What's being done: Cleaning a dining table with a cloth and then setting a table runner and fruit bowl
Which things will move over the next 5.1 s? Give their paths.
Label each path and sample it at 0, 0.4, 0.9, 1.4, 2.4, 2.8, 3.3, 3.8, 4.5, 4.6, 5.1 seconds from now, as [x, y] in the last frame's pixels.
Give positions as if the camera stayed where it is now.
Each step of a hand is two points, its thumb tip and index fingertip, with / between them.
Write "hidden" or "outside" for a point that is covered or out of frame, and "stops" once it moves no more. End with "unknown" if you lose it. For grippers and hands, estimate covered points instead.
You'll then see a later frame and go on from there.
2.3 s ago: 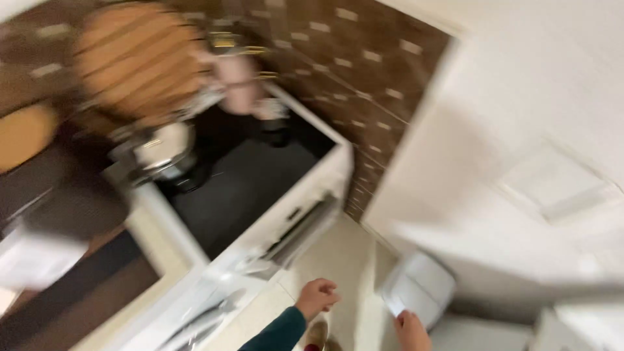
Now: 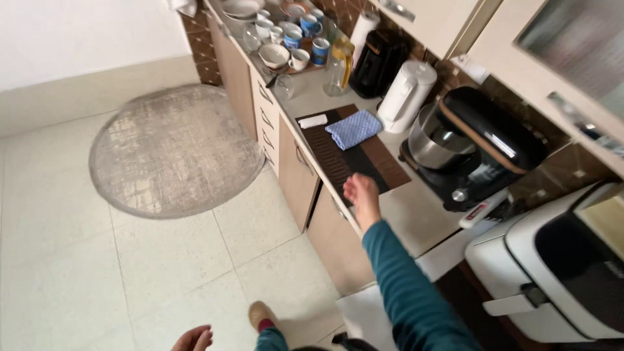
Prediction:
blue checkered cloth: [354, 129] [354, 129] [354, 129] [260, 118] outside outside outside outside outside outside outside
left hand: [207, 323]/[208, 318] [203, 233]/[206, 231] [216, 194]/[216, 192] [220, 156]/[215, 154] outside outside outside outside outside outside outside
right hand: [356, 177]/[353, 178] [363, 135]/[362, 142] [359, 135]/[361, 142] [270, 121]/[272, 116] outside outside outside outside outside outside outside

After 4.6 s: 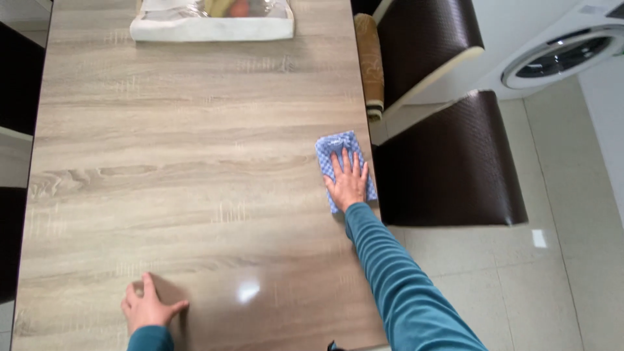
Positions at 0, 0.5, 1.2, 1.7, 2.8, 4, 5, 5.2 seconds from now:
blue checkered cloth: [344, 171] [339, 86] [373, 323] [346, 165] [231, 300] outside [141, 248] outside
left hand: [187, 302]/[143, 274] [186, 320]/[139, 285] [188, 298]/[156, 269] [144, 313]/[98, 292] [141, 305]/[102, 290] outside outside outside
right hand: [324, 178]/[332, 154] [321, 85]/[340, 70] [353, 318]/[380, 309] [326, 162]/[345, 146] [215, 329]/[208, 304] outside [144, 274]/[136, 249] outside

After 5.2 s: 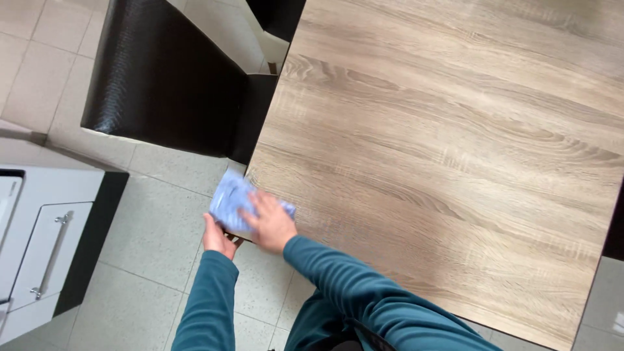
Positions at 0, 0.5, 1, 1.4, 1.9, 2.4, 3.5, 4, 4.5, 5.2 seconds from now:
blue checkered cloth: [244, 203] [456, 250] [461, 96] [288, 231] [610, 158] [411, 10] [224, 296] [249, 307] [263, 220] [236, 208]
left hand: [205, 205]/[227, 207] [217, 208]/[223, 219] [220, 209]/[225, 221] [214, 189]/[221, 199] [222, 178]/[224, 203] [229, 180]/[236, 202] [207, 321]/[231, 306] [222, 310]/[235, 313] [261, 217]/[266, 220] [266, 209]/[245, 195]
right hand: [258, 229]/[243, 208] [454, 283]/[453, 256] [435, 107]/[460, 92] [306, 234]/[291, 227] [583, 159]/[613, 164] [396, 16]/[409, 10] [229, 300]/[216, 278] [259, 287]/[256, 248] [261, 255]/[245, 238] [415, 280]/[409, 267]

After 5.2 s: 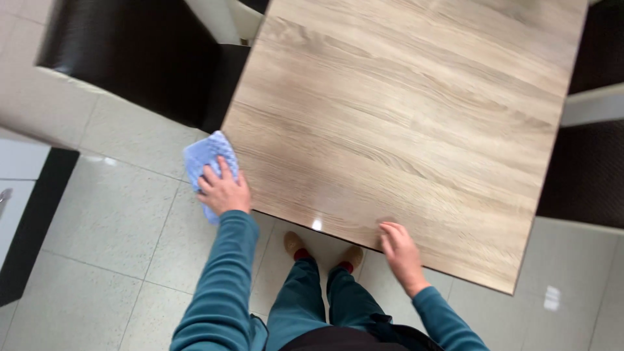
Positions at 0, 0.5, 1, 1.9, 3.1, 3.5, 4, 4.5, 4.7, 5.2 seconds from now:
blue checkered cloth: [212, 173] [383, 212] [465, 243] [412, 149] [371, 10] [511, 75] [512, 240] [431, 256] [362, 230] [226, 188]
left hand: [242, 175]/[221, 159] [403, 233]/[401, 212] [465, 265]/[479, 249] [426, 166]/[429, 143] [386, 22]/outside [511, 99]/[534, 75] [503, 263]/[531, 254] [415, 271]/[451, 268] [348, 242]/[381, 239] [223, 196]/[243, 185]
right hand: [385, 238]/[380, 227] [500, 279]/[499, 270] [508, 279]/[501, 277] [500, 275]/[495, 278] [505, 291]/[498, 303] [502, 290]/[499, 297] [531, 282]/[514, 276] outside outside [388, 344]/[370, 336]

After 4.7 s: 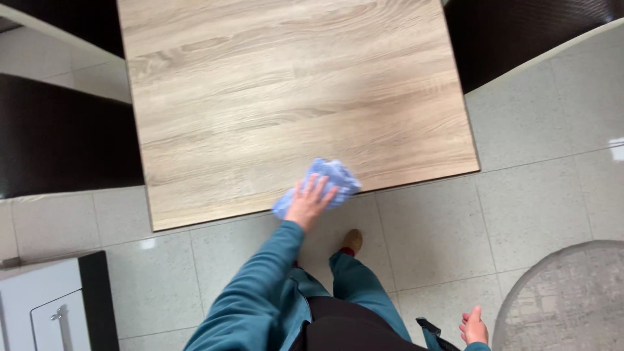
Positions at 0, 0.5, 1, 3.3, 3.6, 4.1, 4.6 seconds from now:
blue checkered cloth: [318, 189] [181, 217] [204, 258] outside hidden hidden hidden
left hand: [314, 206]/[336, 188] [185, 225]/[193, 208] [206, 270]/[202, 256] unknown
right hand: [478, 303]/[461, 312] [400, 275]/[388, 277] [343, 312]/[340, 301] outside outside outside [484, 319]/[488, 322]

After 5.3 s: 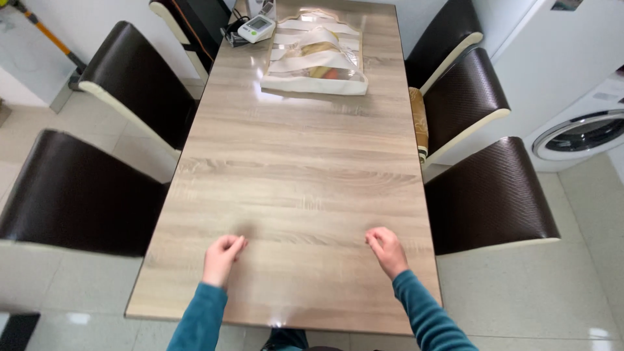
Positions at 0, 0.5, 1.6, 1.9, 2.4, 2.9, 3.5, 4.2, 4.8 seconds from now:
striped table runner: [314, 59] [314, 59] [312, 107] [313, 106] [312, 103] [312, 106] [305, 136] [302, 156] [301, 157]
glass fruit bowl with bananas: [317, 57] [317, 57] [317, 57] [317, 57] [320, 56] [319, 62] [314, 97] [312, 125] [313, 123]
left hand: [243, 243]/[243, 248] [258, 100]/[257, 106] [258, 122]/[253, 122] [262, 137]/[245, 133] [256, 136]/[257, 138] [254, 143]/[254, 146] [243, 186]/[243, 188] [267, 213]/[253, 205] [308, 241]/[296, 207]
right hand: [369, 239]/[368, 243] [365, 125]/[363, 128] [370, 122]/[375, 128] [359, 145]/[371, 144] [359, 140]/[371, 141] [366, 157]/[368, 157] [363, 200]/[367, 200] [359, 202]/[363, 205] [334, 157]/[334, 153]

